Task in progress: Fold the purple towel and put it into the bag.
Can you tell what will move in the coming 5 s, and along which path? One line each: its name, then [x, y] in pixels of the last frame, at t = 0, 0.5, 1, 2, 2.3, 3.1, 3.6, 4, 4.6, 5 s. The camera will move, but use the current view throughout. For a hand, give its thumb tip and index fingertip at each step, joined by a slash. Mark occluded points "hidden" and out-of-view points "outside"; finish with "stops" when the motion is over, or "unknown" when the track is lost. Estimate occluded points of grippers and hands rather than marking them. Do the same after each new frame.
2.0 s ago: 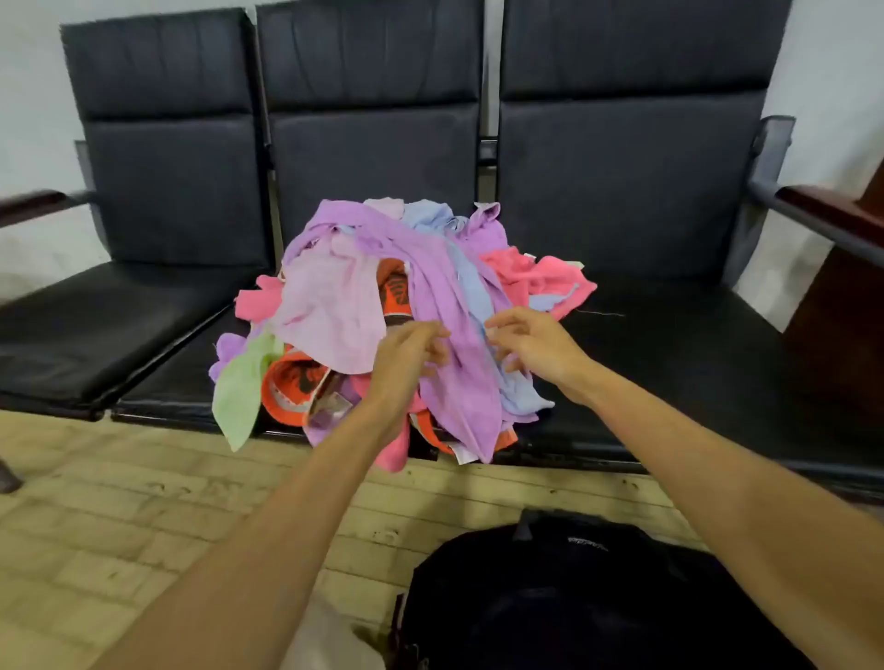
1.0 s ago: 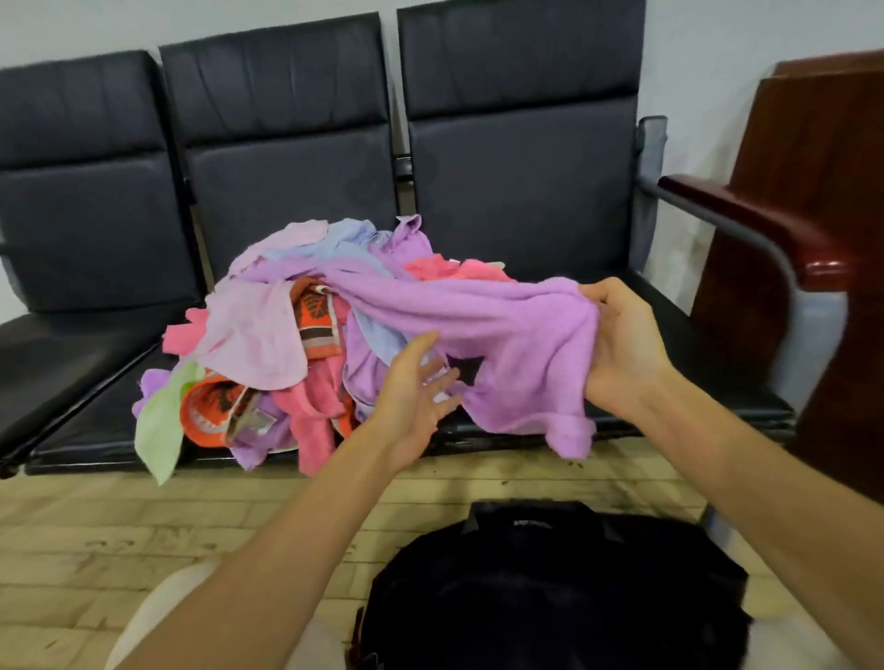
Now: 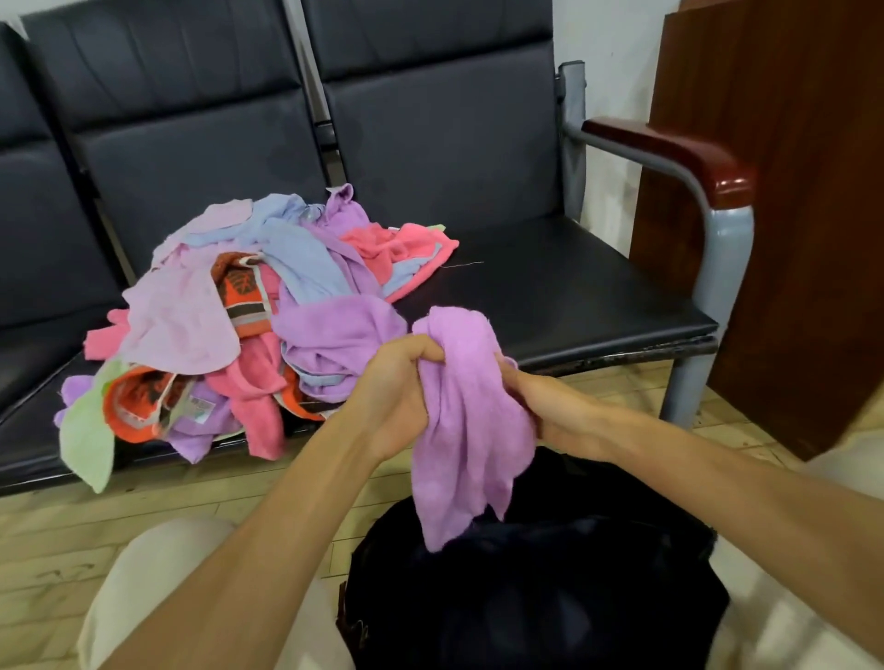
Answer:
purple towel: [449, 387] [469, 418] [500, 414] [536, 434] [510, 449] [495, 397] [537, 361] [516, 322] [514, 325] [518, 287]
left hand: [449, 351]/[461, 345] [462, 354]/[454, 351] [457, 342]/[470, 349] [433, 356]/[440, 353] [381, 374]/[379, 355] [332, 294]/[350, 289] [319, 183]/[320, 175] [300, 175]/[295, 142] [273, 144]/[276, 145] [295, 154]/[293, 128]
right hand: [484, 363]/[468, 395] [514, 357]/[493, 366] [526, 305]/[534, 348] [574, 307]/[577, 320] [610, 349]/[595, 332] [653, 261]/[634, 249] [680, 103]/[662, 114] [698, 100]/[693, 95] [692, 97]/[700, 100] [700, 74]/[677, 94]

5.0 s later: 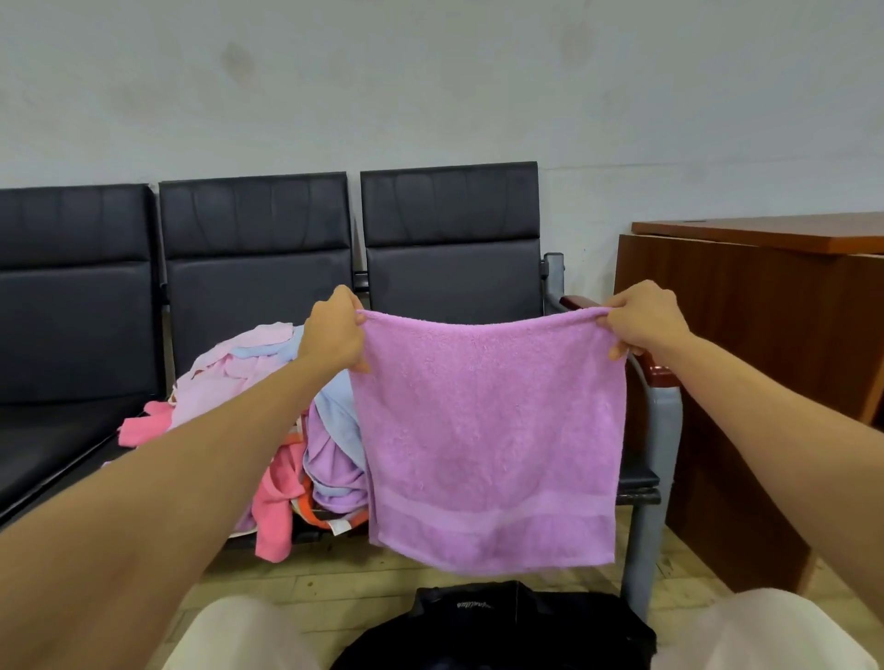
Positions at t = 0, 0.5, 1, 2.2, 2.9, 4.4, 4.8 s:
purple towel: [493, 442] [493, 419] [497, 475] [490, 466] [492, 469] [513, 473] [510, 476]
left hand: [355, 332]/[357, 316] [388, 321]/[394, 322] [425, 464]/[427, 474] [398, 464]/[402, 467] [417, 464]/[395, 464] [540, 448]/[543, 461] [463, 469]/[477, 457]
right hand: [614, 317]/[601, 327] [580, 316]/[569, 312] [575, 458]/[562, 462] [584, 455]/[581, 467] [577, 446]/[591, 465] [552, 429]/[544, 451] [531, 439]/[528, 442]

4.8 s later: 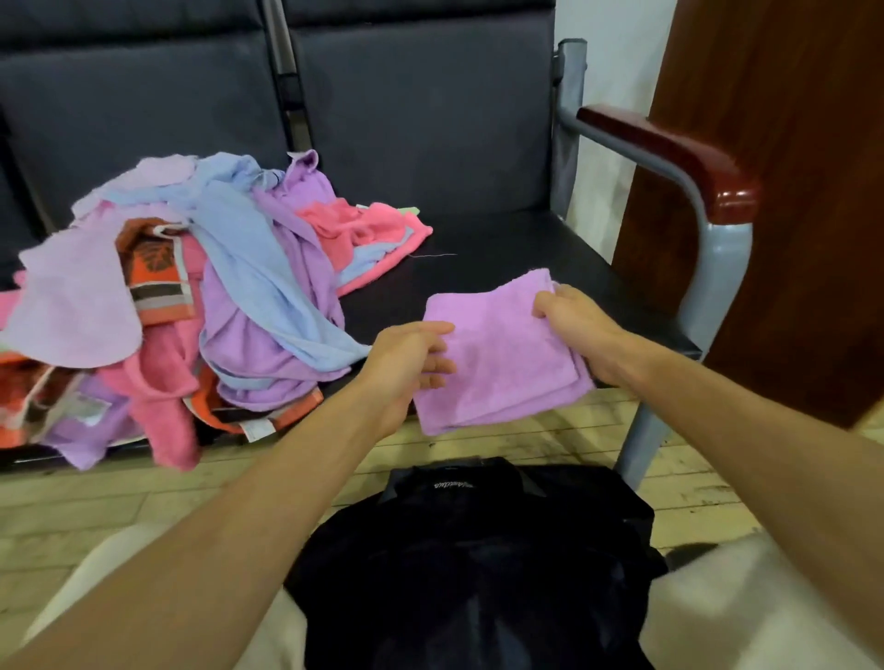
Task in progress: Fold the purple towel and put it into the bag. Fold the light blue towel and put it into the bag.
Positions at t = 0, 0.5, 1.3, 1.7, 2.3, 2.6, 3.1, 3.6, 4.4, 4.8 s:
purple towel: [500, 354] [465, 379] [426, 604] [402, 642] [405, 627] stops
light blue towel: [251, 260] [251, 260] [251, 260] [251, 260] [251, 260] [251, 260] [251, 260] [241, 247] [462, 351] [440, 414]
left hand: [432, 350]/[454, 332] [402, 363]/[439, 370] [379, 563]/[379, 533] [365, 595]/[364, 572] [382, 569]/[374, 588] [350, 495]/[369, 492] [169, 357]/[180, 339] [136, 338]/[157, 316] [382, 297]/[411, 308] [427, 357]/[453, 346]
right hand: [533, 305]/[527, 310] [480, 328]/[464, 328] [465, 585]/[461, 548] [431, 612]/[436, 583] [455, 568]/[446, 571] [418, 469]/[408, 468] [276, 316]/[270, 300] [262, 271]/[260, 292] [502, 304]/[496, 321] [489, 368]/[481, 395]

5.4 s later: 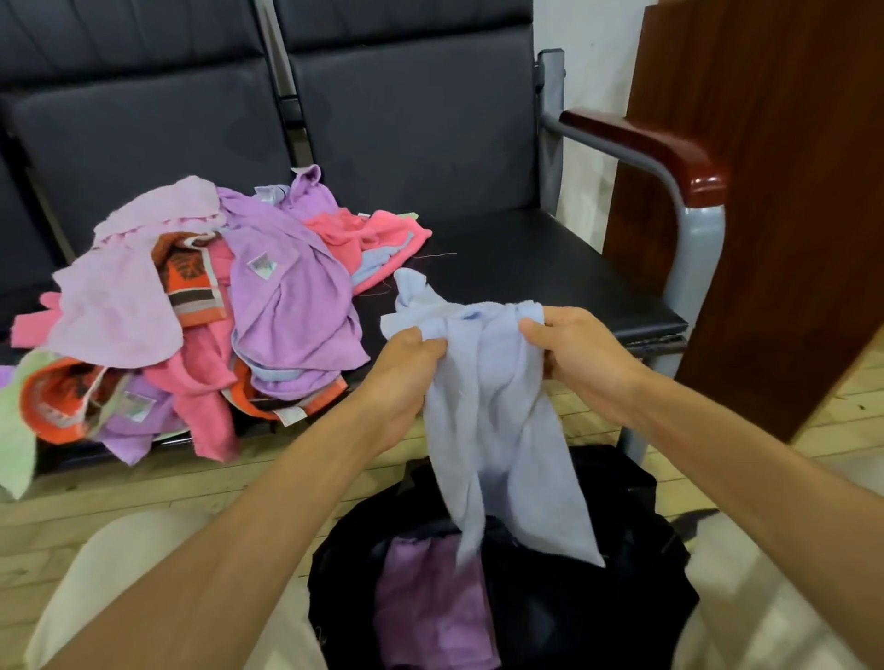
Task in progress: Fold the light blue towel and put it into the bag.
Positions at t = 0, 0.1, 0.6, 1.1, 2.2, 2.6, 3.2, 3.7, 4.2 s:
light blue towel: [490, 414] [497, 427] [480, 428] [522, 402] [463, 473] [512, 534] [478, 419] [461, 421] [472, 433]
left hand: [442, 344]/[455, 338] [449, 347]/[469, 339] [475, 363]/[425, 324] [505, 389]/[474, 376] [366, 497]/[380, 431] [376, 454]/[367, 463] [323, 356]/[339, 332] [300, 297]/[302, 303] [295, 317]/[318, 306]
right hand: [521, 319]/[498, 328] [517, 316]/[494, 332] [523, 337]/[508, 340] [534, 309]/[507, 309] [535, 454]/[530, 437] [562, 433]/[589, 448] [593, 285]/[574, 277] [597, 335]/[570, 305] [593, 336]/[571, 306]

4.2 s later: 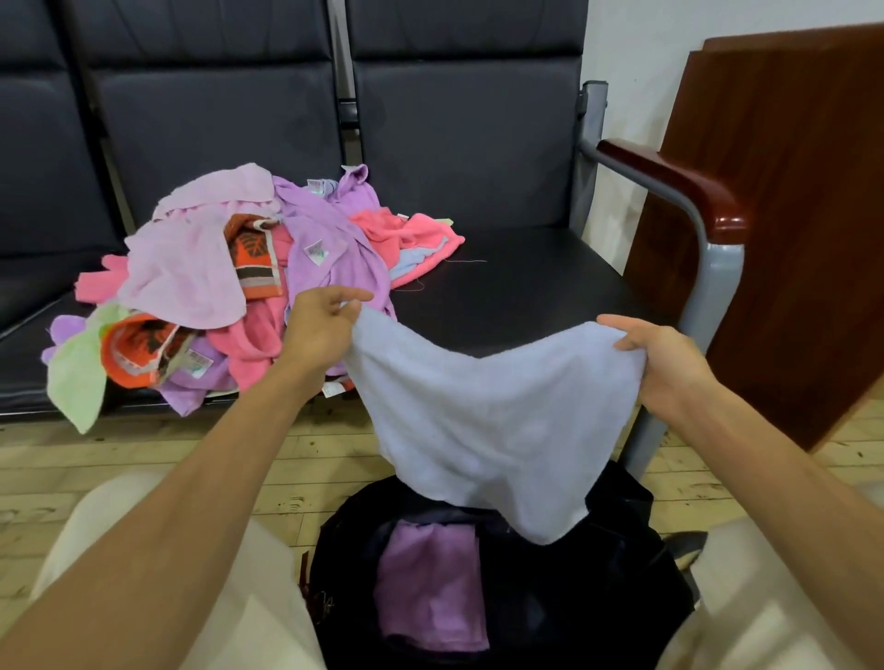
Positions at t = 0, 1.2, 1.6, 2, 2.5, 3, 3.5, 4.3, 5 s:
light blue towel: [495, 421] [507, 328] [496, 309] [502, 285] [505, 334] [500, 329] [506, 322] [494, 335] [506, 338]
left hand: [352, 301]/[371, 294] [337, 141]/[332, 123] [311, 120]/[315, 132] [341, 130]/[336, 130] [403, 274]/[403, 272] [421, 329]/[429, 321] [383, 295]/[389, 294] [403, 341]/[374, 337] [414, 338]/[400, 326]
right hand: [612, 348]/[595, 319] [708, 178]/[723, 158] [705, 144]/[708, 146] [681, 109]/[674, 120] [604, 278]/[594, 284] [581, 315]/[568, 316] [624, 282]/[615, 272] [604, 327]/[622, 325] [605, 322]/[616, 326]

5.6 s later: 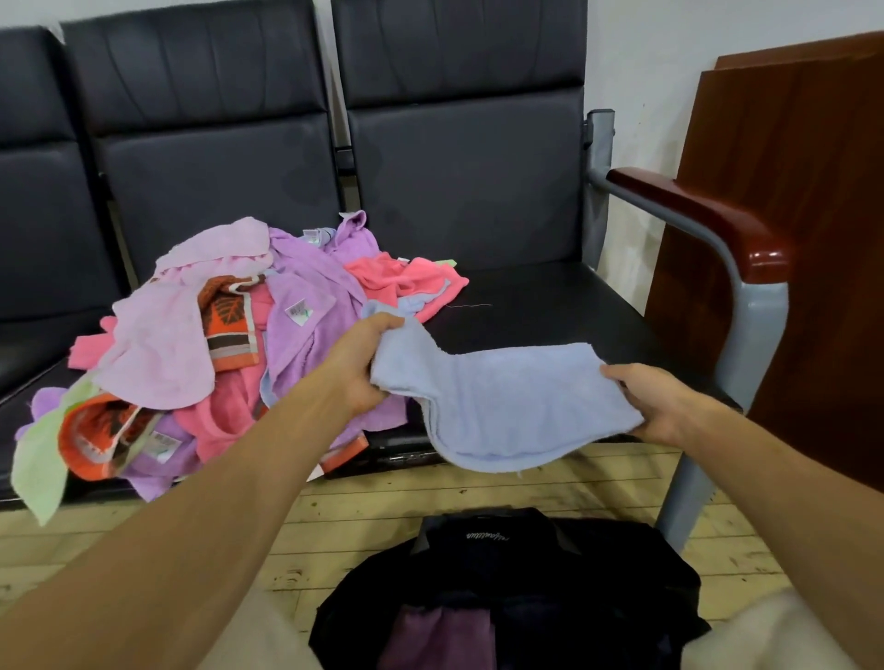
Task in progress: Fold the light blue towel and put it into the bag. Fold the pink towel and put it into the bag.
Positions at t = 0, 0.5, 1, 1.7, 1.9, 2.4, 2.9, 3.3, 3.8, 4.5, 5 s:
light blue towel: [504, 398] [549, 408] [541, 403] [502, 470] [532, 561] outside outside outside [534, 648] stops
pale pink towel: [163, 329] [163, 329] [163, 329] [163, 329] [163, 329] [163, 329] [163, 329] [163, 329] [163, 329] [132, 332] [130, 327]
left hand: [406, 326]/[419, 330] [587, 354]/[577, 371] [501, 389]/[521, 374] [479, 485]/[506, 499] [468, 539]/[476, 535] [523, 647]/[513, 631] outside/[510, 654] [520, 634]/[525, 646] [411, 438]/[422, 411] [201, 399]/[147, 360] [194, 370]/[184, 361]
right hand: [598, 372]/[592, 379] [604, 375]/[582, 383] [574, 360]/[581, 367] [525, 399]/[510, 408] [568, 493]/[560, 501] [600, 620]/[608, 621] outside/[621, 658] [617, 631]/[628, 648] [494, 383]/[476, 410] [278, 366]/[278, 362] [274, 375]/[274, 364]

